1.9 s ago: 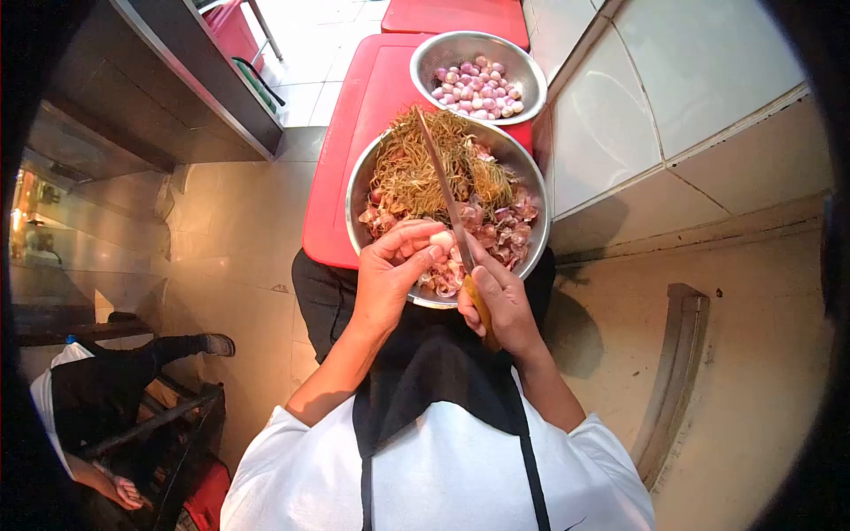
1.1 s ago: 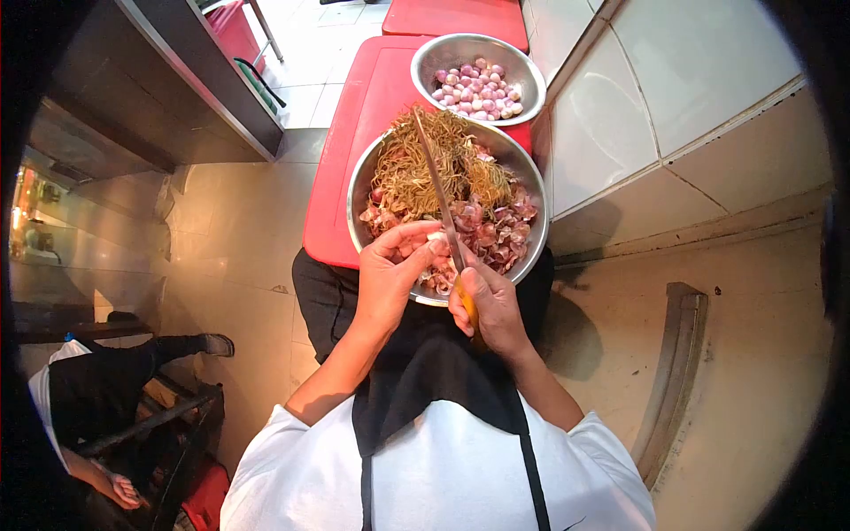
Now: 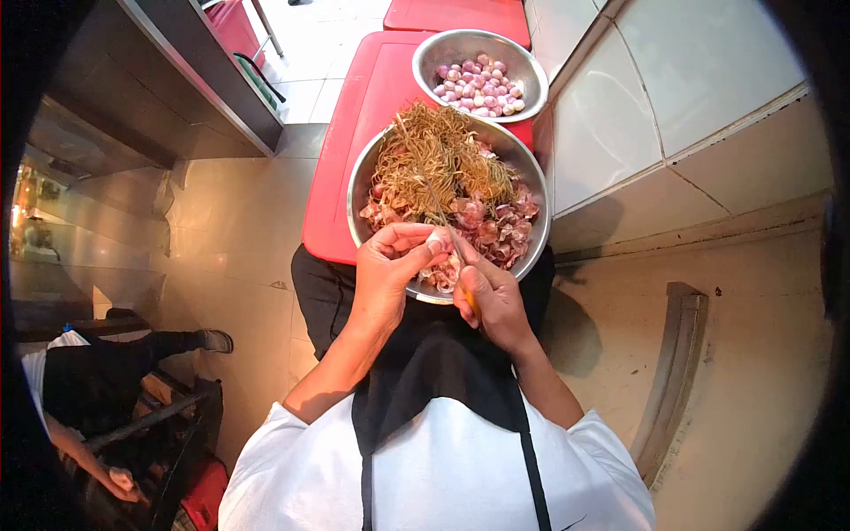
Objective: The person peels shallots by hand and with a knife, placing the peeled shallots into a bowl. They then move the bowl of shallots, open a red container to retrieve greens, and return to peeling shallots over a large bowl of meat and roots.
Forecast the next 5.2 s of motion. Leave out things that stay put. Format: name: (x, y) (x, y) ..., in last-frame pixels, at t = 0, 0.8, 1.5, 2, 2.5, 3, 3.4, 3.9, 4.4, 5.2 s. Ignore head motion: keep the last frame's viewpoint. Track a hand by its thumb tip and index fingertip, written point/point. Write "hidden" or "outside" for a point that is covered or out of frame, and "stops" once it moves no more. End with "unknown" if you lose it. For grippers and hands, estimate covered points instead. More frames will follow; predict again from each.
yellow-handled knife: (454, 240) (447, 226) (473, 227) (475, 237) (494, 234) (512, 240) (503, 234) (534, 235) (530, 232) (524, 229)
small pale shallot: (438, 242) (434, 236) (423, 228) (414, 211) (424, 122) hidden hidden hidden hidden hidden
bunch of dried shallot stalks: (425, 158) (425, 158) (425, 158) (425, 158) (425, 158) (425, 158) (425, 158) (411, 142) (414, 120) (468, 156)
left hand: (434, 240)/(432, 229) (436, 246)/(435, 221) (420, 233)/(423, 214) (409, 212)/(414, 201) (428, 119)/(427, 111) (414, 126)/(411, 125) (427, 201)/(399, 171) (417, 180)/(400, 154) (406, 158)/(403, 125) (436, 149)/(426, 134)
right hand: (463, 270)/(452, 235) (461, 266)/(446, 236) (478, 259)/(469, 225) (490, 239)/(464, 241) (511, 249)/(483, 279) (525, 255)/(500, 295) (511, 256)/(493, 273) (538, 259)/(521, 279) (535, 257)/(515, 259) (529, 255)/(507, 239)

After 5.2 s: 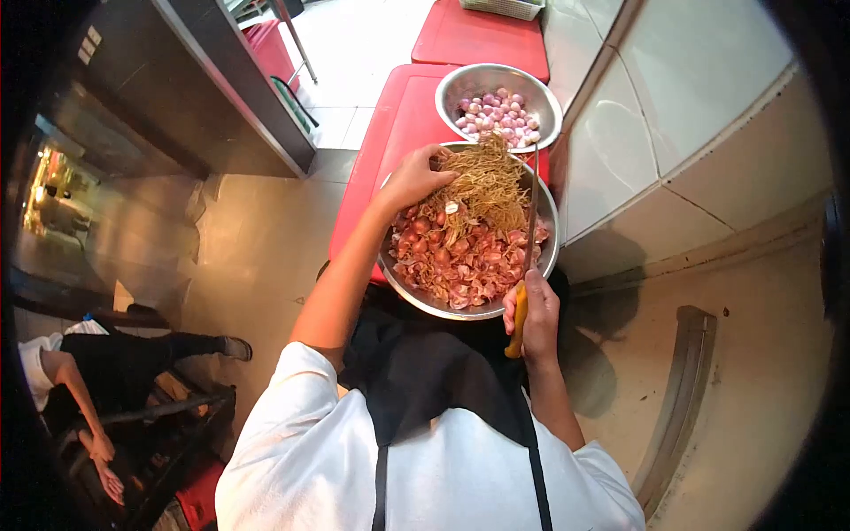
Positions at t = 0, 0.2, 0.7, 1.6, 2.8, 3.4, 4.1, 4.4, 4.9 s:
yellow-handled knife: (530, 250) (525, 246) (445, 250) (417, 243) (425, 235) (414, 246) (432, 251) (439, 252) (440, 273)
small pink-purple shallot: hidden hidden (403, 231) hidden hidden hidden (407, 243) (407, 243) (418, 255)
left hand: (453, 176)/(445, 162) (422, 170)/(405, 161) (411, 235)/(400, 224) (406, 241)/(404, 228) (410, 253)/(406, 241) (407, 250)/(397, 238) (410, 247)/(410, 227) (409, 248)/(404, 228) (407, 257)/(411, 237)
right hand: (533, 273)/(515, 259) (526, 270)/(515, 251) (455, 256)/(441, 245) (433, 242)/(434, 263) (432, 253)/(428, 264) (426, 243)/(417, 265) (447, 241)/(440, 279) (454, 243)/(438, 266) (448, 290)/(442, 260)

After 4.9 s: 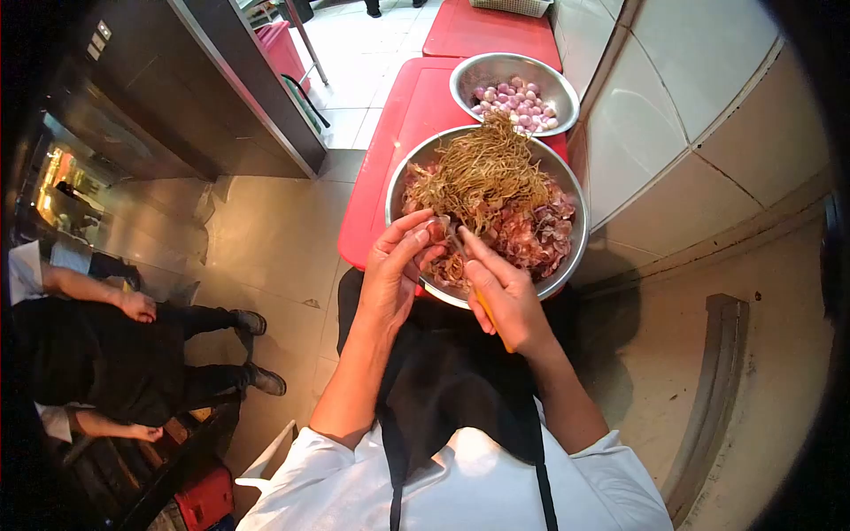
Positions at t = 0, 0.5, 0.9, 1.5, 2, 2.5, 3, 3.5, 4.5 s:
yellow-handled knife: (461, 250) (457, 259) (459, 256) (473, 269) (496, 246) (458, 250) (442, 252) (471, 241) (474, 243)
small pink-purple shallot: (436, 231) (445, 248) (447, 255) (459, 260) (445, 244) (445, 250) (444, 256) (452, 253) (460, 250)
left hand: (423, 232)/(428, 212) (447, 250)/(444, 227) (452, 261)/(446, 239) (457, 266)/(454, 242) (441, 250)/(441, 225) (445, 254)/(442, 230) (444, 265)/(439, 243) (449, 265)/(447, 237) (458, 264)/(455, 236)
right hand: (470, 268)/(462, 237) (478, 292)/(472, 257) (473, 285)/(472, 256) (475, 262)/(460, 245) (505, 257)/(490, 244) (477, 285)/(477, 248) (459, 289)/(463, 250) (488, 265)/(463, 252) (491, 269)/(470, 248)

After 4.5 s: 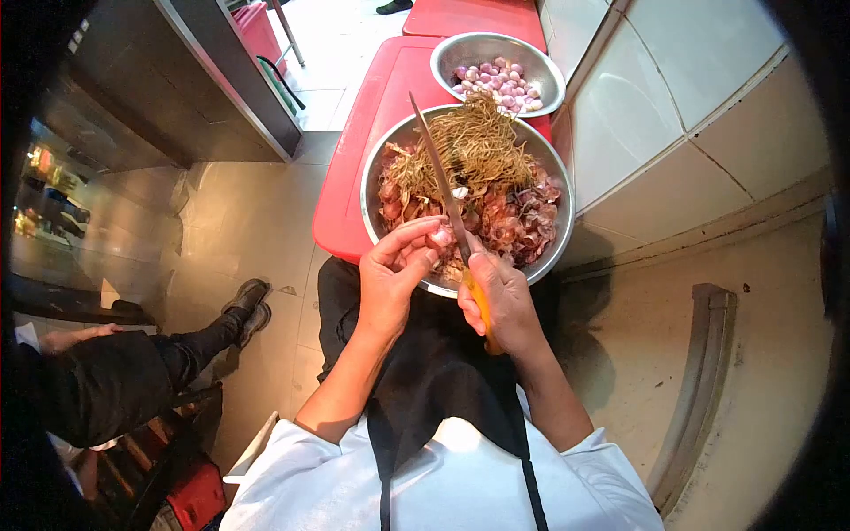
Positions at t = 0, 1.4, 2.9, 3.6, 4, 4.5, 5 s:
yellow-handled knife: (457, 228) (437, 243) (461, 232) (429, 245) (459, 231) (439, 238) (429, 241)
left hand: (440, 251)/(435, 221) (436, 249)/(428, 217) (437, 251)/(427, 220) (430, 251)/(429, 220) (423, 246)/(429, 217) (431, 240)/(426, 208) (426, 248)/(423, 223)
right hand: (475, 257)/(452, 234) (455, 281)/(453, 238) (473, 260)/(453, 237) (458, 283)/(459, 233) (476, 256)/(456, 235) (459, 275)/(455, 238) (449, 282)/(453, 238)

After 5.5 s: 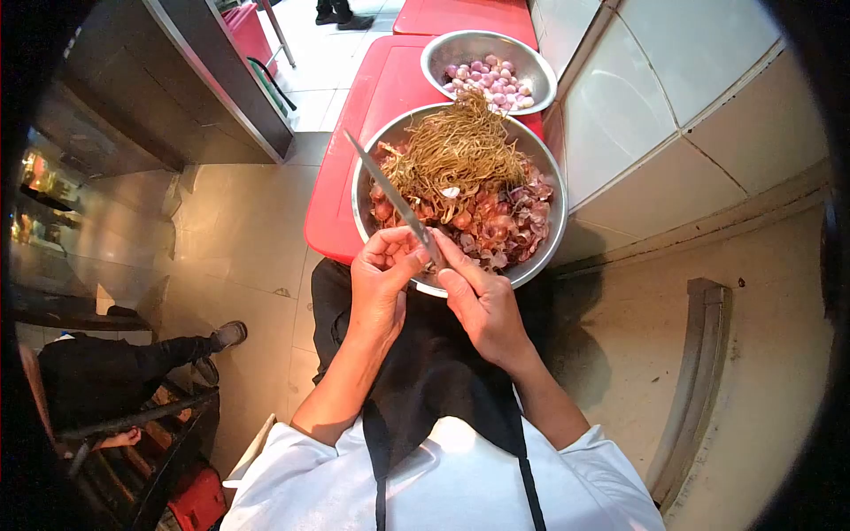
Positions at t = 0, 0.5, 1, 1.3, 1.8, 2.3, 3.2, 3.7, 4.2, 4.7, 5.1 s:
yellow-handled knife: (424, 236) (432, 234) (450, 226) (425, 235) (440, 236) (465, 229) (452, 229) (471, 234) (455, 241) (445, 236) (426, 236)
left hand: (421, 252)/(413, 230) (421, 243)/(420, 218) (417, 242)/(419, 217) (415, 242)/(413, 219) (417, 246)/(416, 227) (415, 244)/(414, 215) (423, 241)/(424, 218) (406, 234)/(422, 216) (427, 249)/(403, 205) (429, 252)/(411, 203) (431, 256)/(410, 207)
right hand: (442, 280)/(443, 237) (453, 276)/(449, 235) (461, 264)/(450, 232) (448, 281)/(451, 237) (452, 274)/(442, 240) (478, 252)/(457, 239) (469, 255)/(444, 249) (480, 250)/(469, 234) (463, 265)/(459, 232) (461, 271)/(456, 239) (451, 282)/(446, 243)

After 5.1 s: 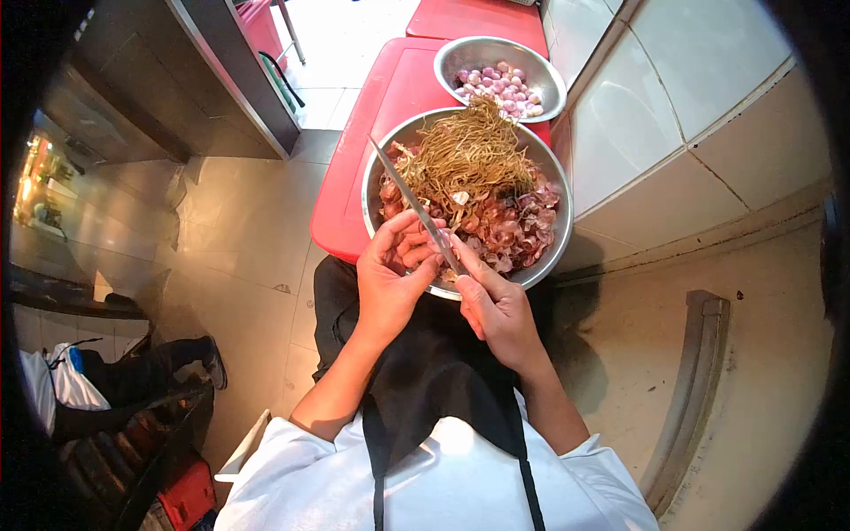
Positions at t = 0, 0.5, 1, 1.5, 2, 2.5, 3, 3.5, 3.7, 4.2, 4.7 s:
yellow-handled knife: (437, 238) (478, 238) (430, 253) (430, 244) (428, 253) (424, 257) (487, 232) (476, 227) (500, 244) (526, 232) (513, 227)
left hand: (440, 257)/(422, 208) (433, 245)/(421, 201) (427, 244)/(424, 213) (425, 255)/(432, 234) (421, 245)/(431, 224) (425, 250)/(434, 231) (424, 249)/(440, 229) (452, 248)/(441, 236) (441, 244)/(444, 232) (478, 39)/(455, 39) (388, 207)/(378, 201)
right hand: (460, 283)/(455, 245) (487, 267)/(472, 244) (454, 293)/(458, 241) (460, 291)/(463, 239) (462, 299)/(466, 243) (457, 299)/(460, 243) (497, 259)/(486, 235) (495, 263)/(490, 235) (509, 256)/(492, 234) (540, 247)/(518, 279) (525, 243)/(507, 222)

